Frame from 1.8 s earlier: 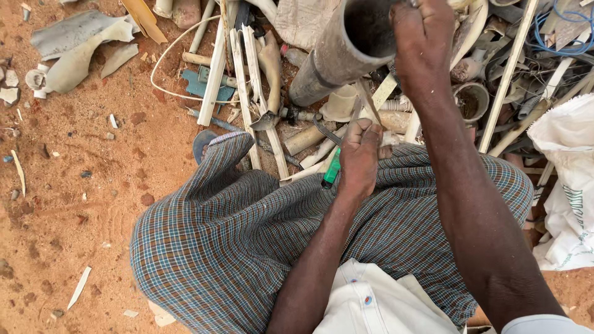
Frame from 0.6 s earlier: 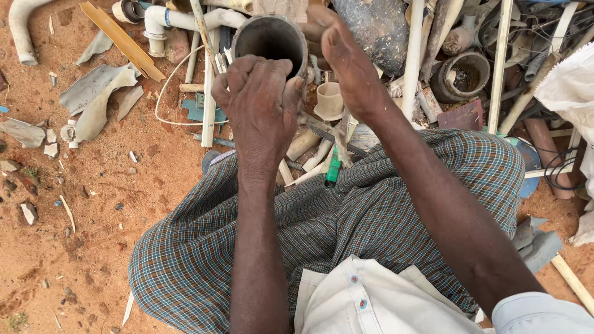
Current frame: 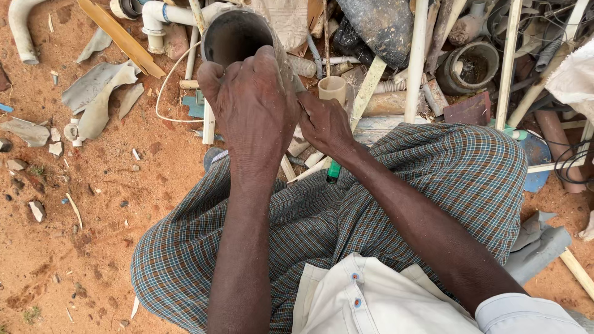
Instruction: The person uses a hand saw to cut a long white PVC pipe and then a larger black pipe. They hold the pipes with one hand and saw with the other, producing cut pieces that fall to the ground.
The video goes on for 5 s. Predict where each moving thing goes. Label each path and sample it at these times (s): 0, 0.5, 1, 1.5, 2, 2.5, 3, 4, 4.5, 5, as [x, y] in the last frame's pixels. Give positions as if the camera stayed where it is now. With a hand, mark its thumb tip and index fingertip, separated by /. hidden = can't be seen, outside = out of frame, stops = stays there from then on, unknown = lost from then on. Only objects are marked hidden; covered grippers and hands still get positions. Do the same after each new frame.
wide gray-black pipe: [255, 48] [280, 63] [233, 71] [253, 65] [275, 48] [280, 49] [257, 52] [278, 80] [278, 78] [281, 70]
dirty strip of tape: [321, 125] [316, 116] [394, 27] [354, 49] [496, 63] [523, 149] [505, 180] hidden hidden hidden
crumpled clear plastic wrap: hidden hidden hidden hidden hidden hidden hidden [274, 2] [286, 2] outside
left hand: [287, 67]/[273, 64] [279, 56]/[268, 59] [196, 61]/[189, 62] [216, 45]/[210, 39] [243, 48]/[234, 46] [249, 47]/[237, 47] [227, 46]/[218, 49] [275, 37]/[272, 20] [282, 36]/[276, 15] [284, 40]/[274, 30]
right hand: [302, 110]/[301, 103] [320, 93]/[328, 101] [386, 41]/[379, 59] [381, 64]/[381, 64] [511, 66]/[508, 34] [538, 158]/[534, 167] [516, 187]/[526, 213] [298, 65]/[291, 33] [301, 57]/[287, 26] [313, 50]/[302, 20]

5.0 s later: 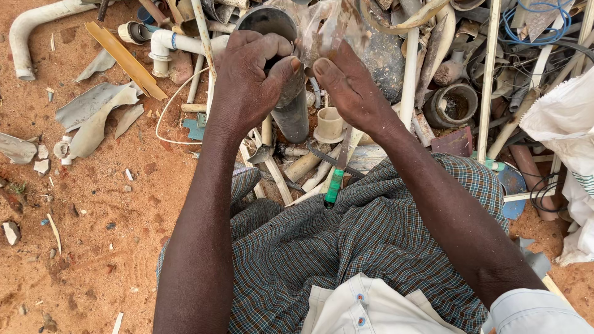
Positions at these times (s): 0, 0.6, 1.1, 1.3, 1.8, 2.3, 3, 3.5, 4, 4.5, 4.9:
wide gray-black pipe: [289, 91] [291, 107] [289, 90] [290, 94] [281, 89] [289, 88] [296, 95] [289, 98] [288, 91] [291, 76] [275, 89]
green-handled knife: [341, 167] [341, 167] [341, 167] [341, 167] [341, 167] [341, 167] [341, 167] [341, 167] [335, 161] [341, 163] [322, 111]
crumpled clear plastic wrap: [328, 28] [338, 31] [314, 38] [329, 34] [292, 36] outside [67, 324] stops
left hand: [294, 64]/[285, 55] [319, 74]/[293, 53] [291, 38]/[290, 42] [296, 40]/[293, 39] [265, 30]/[261, 35] [35, 272]/[3, 267] [298, 70]/[280, 61] [286, 73]/[273, 61] [288, 51]/[276, 42] [283, 58]/[274, 42] [267, 83]/[246, 89]
right hand: [319, 75]/[309, 48] [317, 75]/[316, 47] [327, 73]/[328, 33] [305, 83]/[331, 20] [295, 73]/[312, 27] [310, 69]/[318, 39] [310, 81]/[314, 31] [317, 105]/[317, 82] [333, 172]/[345, 176] [329, 175]/[339, 175] [325, 143]/[328, 127]

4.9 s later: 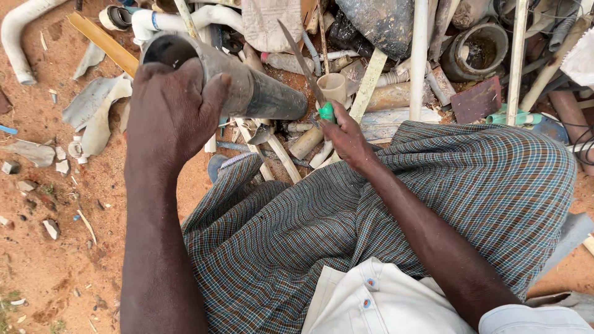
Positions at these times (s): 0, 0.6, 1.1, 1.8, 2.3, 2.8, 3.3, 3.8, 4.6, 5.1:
wide gray-black pipe: [237, 85] [264, 108] [266, 107] [265, 102] [259, 96] [269, 106] [256, 103] [252, 96] [254, 114] [254, 106]
green-handled knife: [316, 88] [300, 112] [292, 123] [255, 83] [273, 87] [291, 99] [258, 89] [241, 79] [276, 105] [277, 92]
left hand: [224, 82]/[205, 91] [246, 111]/[227, 135] [252, 113]/[244, 133] [253, 106]/[244, 122] [244, 101]/[233, 118] [264, 103]/[242, 104] [245, 109]/[231, 120] [254, 102]/[237, 112] [238, 102]/[227, 110] [247, 102]/[235, 107]
right hand: [324, 124]/[327, 103] [302, 132]/[289, 123] [288, 140]/[276, 127] [270, 150]/[273, 112] [278, 142]/[286, 105] [283, 135]/[292, 99] [268, 142]/[272, 106] [263, 136]/[269, 94] [276, 138]/[280, 102] [273, 136]/[278, 100]

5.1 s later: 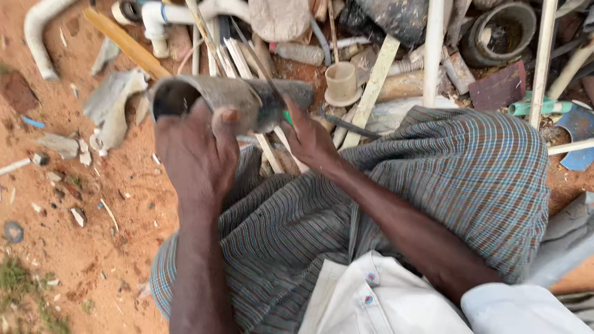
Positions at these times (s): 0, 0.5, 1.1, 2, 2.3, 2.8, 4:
wide gray-black pipe: [239, 102] [232, 95] [230, 96] [225, 99] [222, 87] [215, 84] [229, 80]
green-handled knife: [271, 85] [237, 79] [235, 84] [221, 85] [266, 74] [271, 116] [281, 92]
left hand: [229, 100]/[224, 104] [217, 103]/[215, 110] [223, 123]/[209, 113] [220, 112]/[211, 118] [221, 108]/[211, 112] [204, 83]/[191, 93] [209, 74]/[203, 86]
right hand: [273, 128]/[277, 93] [254, 132]/[255, 94] [259, 139]/[258, 98] [254, 122]/[252, 86] [282, 122]/[285, 87] [287, 151]/[289, 122] [290, 131]/[291, 95]

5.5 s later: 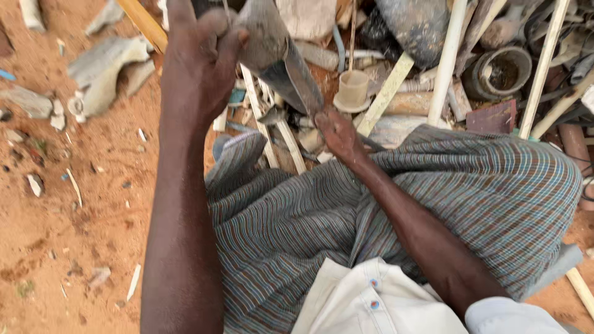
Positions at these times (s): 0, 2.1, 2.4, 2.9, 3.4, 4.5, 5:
wide gray-black pipe: [267, 48] [274, 39] [272, 35] [269, 43] [275, 51] [267, 48] [275, 42]
green-handled knife: [306, 88] [314, 71] [312, 76] [314, 80] [314, 81] [312, 89] [307, 83]
left hand: [240, 26]/[226, 27] [244, 12]/[233, 10] [243, 13]/[228, 1] [249, 32]/[235, 22] [251, 64]/[247, 62] [250, 44]/[241, 47] [248, 47]/[244, 55]
right hand: [322, 115]/[320, 117] [326, 105]/[322, 116] [328, 99]/[323, 110] [328, 97]/[325, 107] [330, 111]/[325, 116] [326, 100]/[324, 105] [328, 117]/[329, 132]

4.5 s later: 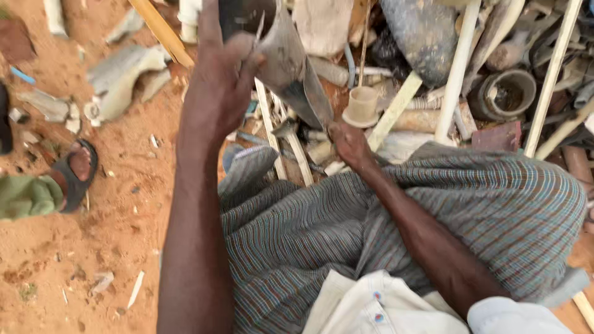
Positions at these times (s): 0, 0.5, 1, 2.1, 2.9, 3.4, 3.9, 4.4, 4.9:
wide gray-black pipe: [281, 63] [289, 58] [282, 66] [278, 58] [303, 82] [311, 91] [297, 88] [301, 78] [297, 78]
green-handled knife: [318, 102] [313, 96] [319, 115] [314, 90] [347, 122] [349, 139] [335, 117] [327, 107] [316, 137]
left hand: [266, 59]/[257, 61] [264, 61]/[258, 69] [263, 58]/[257, 57] [260, 60]/[255, 66] [296, 67]/[288, 54] [300, 69]/[295, 60] [281, 80]/[274, 75] [284, 79]/[276, 88] [274, 78]/[269, 74]
right hand: [332, 113]/[328, 118] [332, 129]/[332, 144] [330, 116]/[325, 133] [332, 121]/[329, 139] [347, 110]/[342, 126] [335, 114]/[331, 132] [343, 123]/[338, 137] [339, 123]/[333, 132] [323, 131]/[316, 152]

